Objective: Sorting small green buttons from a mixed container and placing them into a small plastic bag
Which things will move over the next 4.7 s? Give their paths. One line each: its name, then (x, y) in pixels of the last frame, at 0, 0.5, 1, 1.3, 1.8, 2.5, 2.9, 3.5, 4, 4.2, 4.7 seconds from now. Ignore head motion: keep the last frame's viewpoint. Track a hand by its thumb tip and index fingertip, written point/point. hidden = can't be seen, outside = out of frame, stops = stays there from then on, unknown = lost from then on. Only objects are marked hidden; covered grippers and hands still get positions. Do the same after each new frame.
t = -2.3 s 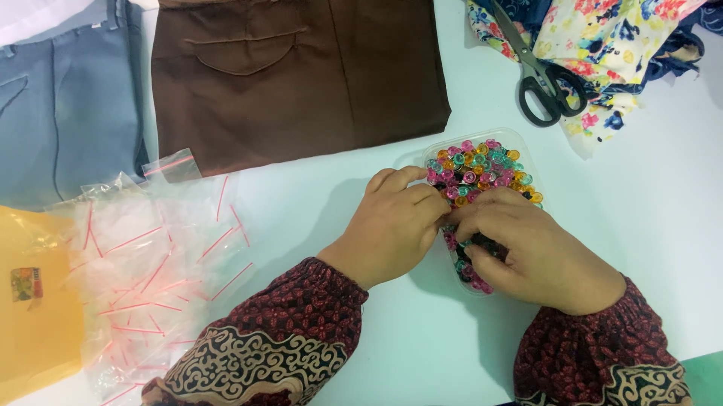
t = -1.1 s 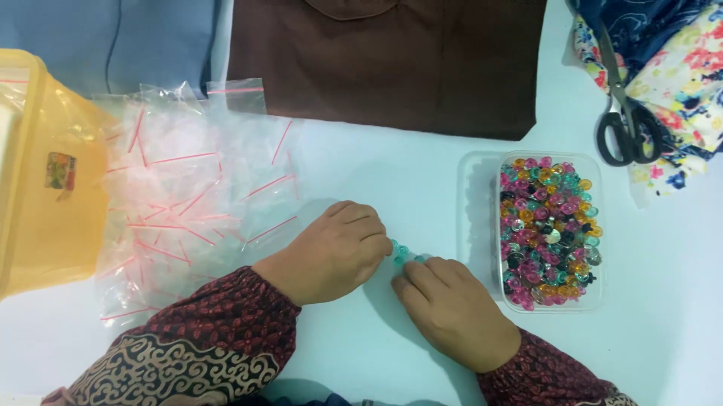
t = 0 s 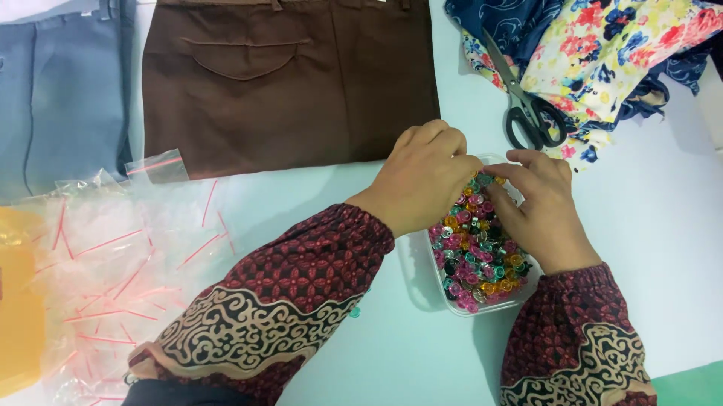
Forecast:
bunch of small green buttons: (355, 311) (355, 311) (349, 295) (343, 289) stops
left hand: (470, 169)/(469, 172) (468, 174)/(468, 173) (344, 289)/(337, 278) (316, 291)/(313, 284) (319, 300)/(320, 264) (323, 322)/(332, 261) (324, 319)/(332, 261) (325, 314)/(333, 261) (325, 309)/(332, 261) stops
right hand: (495, 184)/(490, 168) (493, 184)/(488, 173) (448, 274)/(456, 262) (351, 322)/(347, 311) (356, 314)/(340, 272) (374, 330)/(366, 310) (522, 227)/(507, 213) (509, 233)/(497, 220) (488, 228)/(465, 202) (494, 233)/(463, 217) (496, 188)/(477, 167)

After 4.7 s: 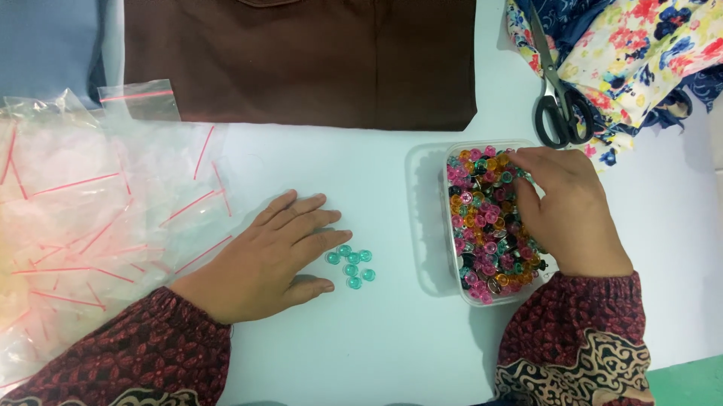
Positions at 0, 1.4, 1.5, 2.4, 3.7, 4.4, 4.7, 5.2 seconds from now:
left hand: (331, 284)/(345, 237) (316, 260)/(340, 227) (315, 258)/(340, 227) (318, 261)/(332, 252) (321, 271)/(343, 237) (308, 261)/(332, 260) (306, 264)/(330, 261) (318, 260)/(334, 261)
right hand: (526, 179)/(513, 153) (357, 248)/(346, 244) (353, 244)/(343, 240) (382, 254)/(368, 240) (377, 251)/(364, 242) (361, 279)/(352, 240) (354, 276)/(346, 246) (384, 234)/(408, 182)

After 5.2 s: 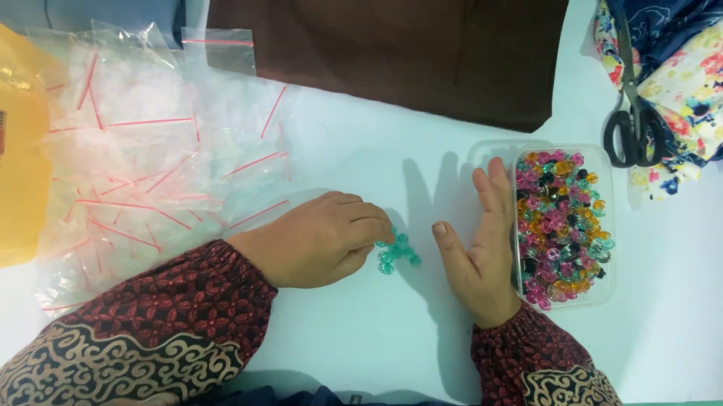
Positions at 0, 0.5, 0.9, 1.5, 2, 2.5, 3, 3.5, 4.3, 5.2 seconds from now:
small clear zip bag with red seal: (218, 64) (218, 64) (218, 64) (239, 64) (421, 123) (419, 149) (422, 160) (413, 178) (412, 178) (419, 198)
left hand: (372, 239)/(388, 242) (354, 248)/(380, 246) (290, 150)/(294, 150) (240, 102)/(231, 89) (381, 116)/(391, 116) (363, 136)/(376, 97) (385, 164)/(378, 109) (398, 202)/(413, 146) (403, 203)/(406, 144) (407, 210)/(419, 172)
right hand: (443, 224)/(481, 175) (489, 189)/(537, 150) (410, 173)/(444, 129) (403, 144)/(415, 117) (444, 167)/(442, 130) (455, 156)/(446, 161) (445, 160)/(437, 164) (416, 179)/(410, 180) (436, 175)/(425, 166) (404, 189)/(409, 176)

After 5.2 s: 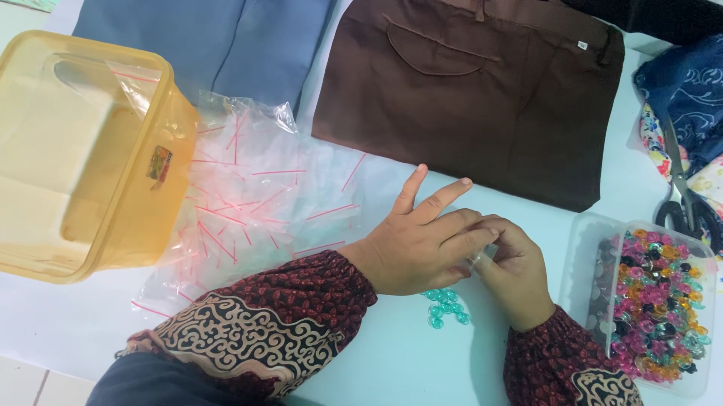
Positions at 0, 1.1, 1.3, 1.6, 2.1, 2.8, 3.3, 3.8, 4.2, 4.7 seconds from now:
small clear zip bag with red seal: (480, 255) (448, 201) (449, 203) (455, 222) (470, 251) (432, 198) (458, 225) (472, 254) (435, 197) (449, 204)
bunch of small green buttons: (446, 307) (437, 297) (436, 299) (441, 301) (441, 301) (442, 300) (435, 299) (435, 299) (434, 300) (397, 308)
left hand: (471, 265)/(489, 234) (457, 223)/(461, 176) (457, 226)/(462, 178) (462, 249)/(474, 198) (472, 281)/(490, 228) (440, 191)/(457, 169) (463, 251)/(481, 206) (470, 283)/(493, 235) (441, 195)/(459, 170) (454, 220)/(473, 189)
right hand: (467, 246)/(471, 235) (451, 293)/(436, 279) (452, 290)/(440, 282) (506, 257)/(510, 254) (508, 259)/(522, 253) (463, 315)/(452, 295) (508, 276)/(513, 269) (512, 264)/(521, 258) (451, 316)/(435, 292) (462, 289)/(452, 275)

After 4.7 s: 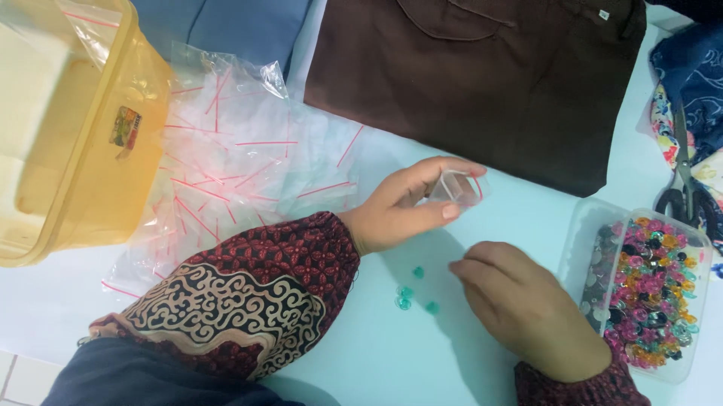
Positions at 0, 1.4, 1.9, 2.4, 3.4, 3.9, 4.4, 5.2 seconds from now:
small clear zip bag with red seal: (454, 189) (606, 363) outside outside hidden hidden outside outside
bunch of small green buttons: (412, 293) (412, 293) (412, 293) (412, 293) (412, 293) (412, 293) outside outside
left hand: (459, 208)/(481, 174) outside/(653, 342) outside/(667, 388) outside outside outside outside outside
right hand: (461, 280)/(452, 265) (426, 332)/(417, 275) unknown

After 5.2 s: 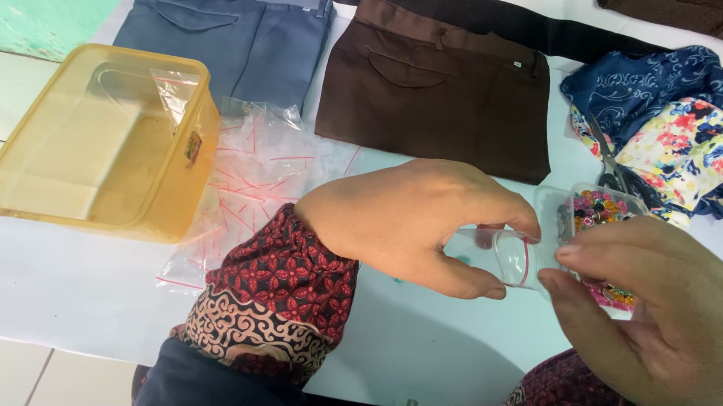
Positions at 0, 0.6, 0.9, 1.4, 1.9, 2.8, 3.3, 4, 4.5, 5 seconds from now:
small clear zip bag with red seal: (503, 257) (433, 235) (388, 212) (392, 207) (431, 256) (431, 247) (439, 250) (464, 228) (459, 226) (459, 204)
bunch of small green buttons: (491, 299) (387, 279) (381, 245) (395, 252) (407, 258) (402, 258) (420, 265) (438, 250) (429, 238) (435, 235)
left hand: (492, 294)/(528, 243) (453, 239)/(468, 210) (396, 201)/(402, 173) (401, 209)/(403, 184) (440, 281)/(449, 240) (442, 264)/(437, 216) (428, 236)/(430, 227) (427, 243)/(431, 222) (434, 244)/(430, 238) (430, 241)/(429, 228)
right hand: (552, 276)/(570, 255) (562, 235)/(568, 215) (404, 277)/(392, 261) (425, 270)/(406, 262) (471, 252)/(470, 251) (412, 266)/(434, 249) (435, 249)/(430, 252) (489, 227)/(486, 224) (438, 256)/(455, 233) (439, 248)/(448, 237)

